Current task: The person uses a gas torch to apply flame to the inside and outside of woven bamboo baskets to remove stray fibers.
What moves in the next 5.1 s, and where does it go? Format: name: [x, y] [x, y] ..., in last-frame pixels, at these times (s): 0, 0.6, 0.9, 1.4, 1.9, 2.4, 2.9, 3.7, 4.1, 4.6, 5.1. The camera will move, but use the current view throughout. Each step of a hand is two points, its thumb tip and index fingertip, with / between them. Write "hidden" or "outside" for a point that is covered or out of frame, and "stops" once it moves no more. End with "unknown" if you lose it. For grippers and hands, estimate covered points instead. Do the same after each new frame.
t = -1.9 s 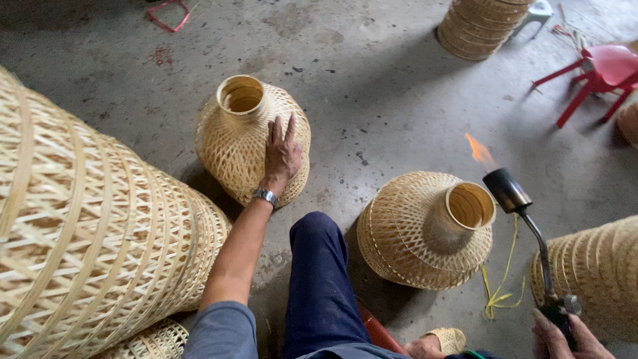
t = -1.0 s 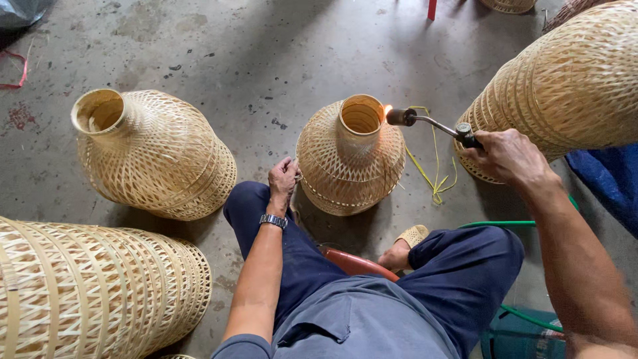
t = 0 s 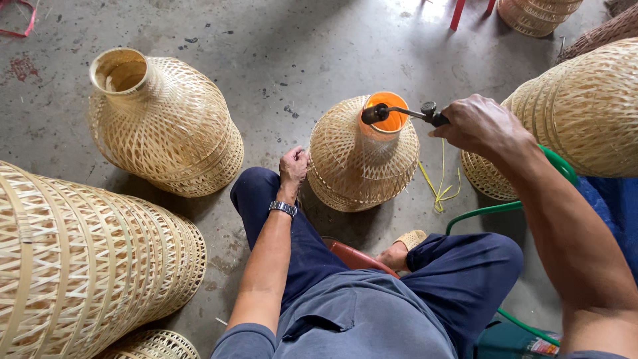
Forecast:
gas torch: [411, 114] [472, 126] [477, 107] [431, 62] [375, 85] [404, 127] [448, 156] [466, 173] [481, 180] [477, 161] [442, 164]
flared woven bamboo basket: [365, 145] [365, 145] [365, 145] [365, 145] [365, 145] [365, 145] [365, 145] [360, 142] [367, 132] [391, 56] [349, 27]
left hand: [308, 151]/[306, 150] [306, 154]/[304, 150] [307, 153]/[301, 147] [309, 149]/[304, 144] [307, 148]/[300, 142] [306, 149]/[299, 143] [342, 143]/[342, 122] [364, 133]/[366, 130] [366, 119]/[369, 121] [357, 62]/[360, 50] [304, 71]/[294, 50]
right hand: [432, 135]/[445, 132] [496, 141]/[512, 148] [503, 115]/[511, 127] [447, 64]/[468, 73] [394, 89]/[425, 92] [433, 145]/[445, 143] [467, 189]/[478, 184] [483, 206]/[487, 204] [494, 215]/[498, 207] [507, 215]/[519, 192] [467, 225]/[476, 198]

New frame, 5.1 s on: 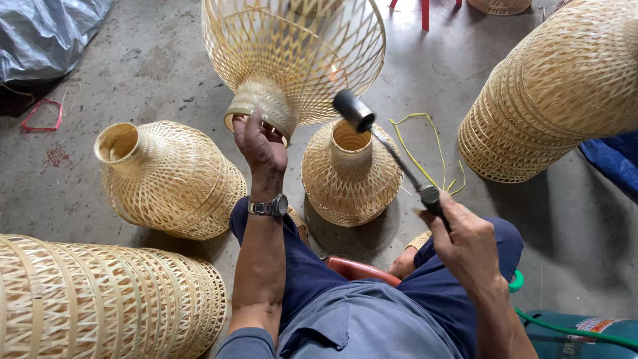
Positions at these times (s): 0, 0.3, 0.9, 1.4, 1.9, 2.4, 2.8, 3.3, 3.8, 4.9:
gas torch: [399, 163] [384, 167] [413, 161] [407, 162] [398, 168] [405, 163] [394, 169] [397, 158] [365, 173] [392, 164]
flared woven bamboo basket: [287, 62] [284, 69] [272, 79] [270, 84] [273, 87] [272, 89] [270, 87] [267, 83] [269, 84] [274, 84]
left hand: [258, 108]/[248, 92] [256, 113]/[248, 99] [208, 130]/[220, 122] [217, 138]/[229, 128] [214, 139]/[225, 128] [208, 142]/[221, 131] [214, 140]/[220, 128] [217, 134]/[218, 122] [228, 134]/[225, 119] [214, 137]/[220, 123]
right hand: [436, 216]/[438, 189] [417, 219]/[421, 197] [435, 213]/[441, 199] [429, 216]/[431, 199] [429, 213]/[433, 197] [430, 210]/[436, 199] [427, 215]/[429, 200] [423, 206]/[426, 195] [398, 223]/[396, 200] [425, 213]/[426, 198]

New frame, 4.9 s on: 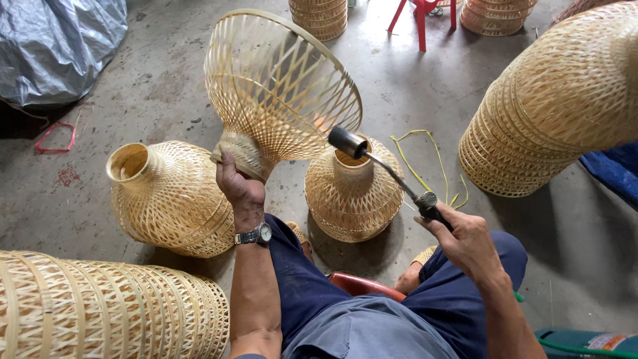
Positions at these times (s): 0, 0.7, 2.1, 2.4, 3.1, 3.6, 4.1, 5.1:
gas torch: [391, 174] [395, 169] [379, 181] [361, 187] [392, 176] [409, 164] [397, 170] [403, 165]
left hand: [219, 151]/[225, 138] [224, 151]/[230, 138] [225, 147]/[228, 138] [248, 151]/[241, 138] [236, 152]/[231, 137] [238, 150]/[238, 142] [226, 152]/[235, 138] [231, 154]/[237, 141]
right hand: [425, 221]/[425, 206] [420, 215]/[422, 197] [412, 221]/[415, 208] [403, 227]/[401, 207] [433, 225]/[432, 211] [433, 218]/[435, 208] [430, 216]/[433, 200] [432, 213]/[434, 198]

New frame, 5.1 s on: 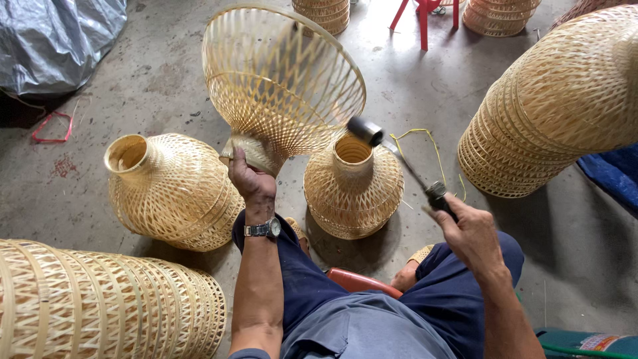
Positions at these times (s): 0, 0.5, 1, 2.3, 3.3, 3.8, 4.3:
gas torch: [404, 165] [400, 166] [365, 175] [383, 167] [420, 141] [373, 156] [443, 121]
flared woven bamboo basket: [279, 93] [281, 98] [290, 94] [271, 87] [268, 81] [280, 79] [281, 80]
left hand: [232, 148]/[238, 136] [232, 149]/[239, 138] [244, 148]/[249, 137] [256, 144]/[248, 132] [266, 157]/[267, 146] [279, 160]/[282, 151] [269, 165]/[277, 159]
right hand: [432, 213]/[434, 197] [434, 211]/[432, 199] [397, 221]/[399, 202] [421, 212]/[423, 198] [448, 198]/[448, 181] [416, 206]/[415, 183] [471, 170]/[474, 153]

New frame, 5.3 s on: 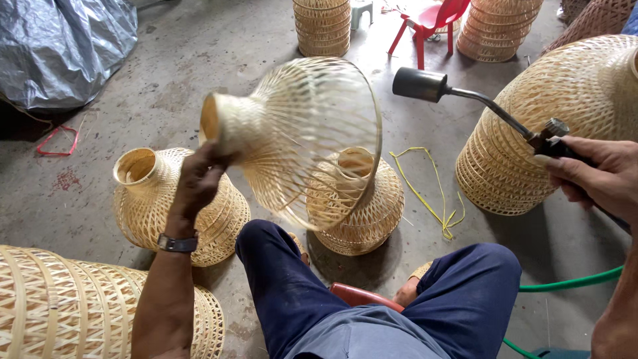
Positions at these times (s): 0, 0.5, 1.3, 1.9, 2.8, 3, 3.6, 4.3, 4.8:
gas torch: [498, 112] [456, 125] [457, 154] [447, 187] [435, 123] [441, 107] [432, 114] [397, 134] [404, 136]
flared woven bamboo basket: [304, 138] [308, 161] [270, 128] [267, 114] [316, 155] [322, 162] [330, 166] [345, 177] [349, 178]
left hand: [231, 162]/[239, 152] [236, 169]/[241, 157] [225, 178]/[230, 167] [214, 160]/[216, 151] [251, 162]/[256, 156] [258, 165]/[263, 159] [275, 191]/[284, 187] [309, 203]/[321, 197] [310, 205]/[323, 197]
right hand: [547, 159]/[534, 152] [494, 160]/[493, 148] [501, 187]/[502, 171] [494, 217]/[498, 219] [478, 166]/[472, 164] [474, 150]/[470, 153] [463, 161]/[461, 151] [438, 174]/[435, 161] [429, 175]/[437, 180]

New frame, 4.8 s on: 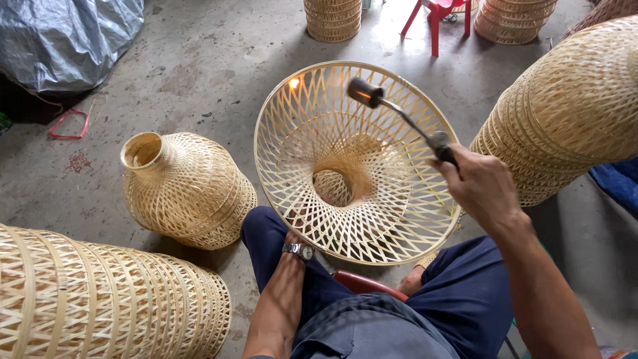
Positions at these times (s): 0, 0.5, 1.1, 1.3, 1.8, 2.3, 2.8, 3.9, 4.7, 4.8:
gas torch: [411, 122] [495, 88] [494, 89] [483, 100] [523, 83] [463, 85] [472, 118] [406, 154] [373, 146] [372, 140]
flared woven bamboo basket: [354, 166] [351, 178] [389, 202] [407, 209] [377, 150] [339, 106] [301, 91] [293, 67] [330, 65] [339, 66]
left hand: [314, 193]/[327, 184] [290, 277]/[302, 266] [293, 285]/[301, 272] [297, 207]/[317, 198] [277, 150]/[268, 122] [253, 120]/[237, 94] [225, 122]/[202, 95] [204, 113]/[170, 85] [212, 112]/[178, 78] [221, 114]/[185, 80]
right hand: [436, 163]/[445, 168] [496, 144]/[505, 158] [488, 153]/[495, 157] [488, 159]/[508, 160] [520, 139]/[530, 146] [481, 137]/[492, 133] [501, 171]/[511, 161] [436, 199]/[440, 185] [416, 197]/[408, 189] [414, 187]/[412, 182]

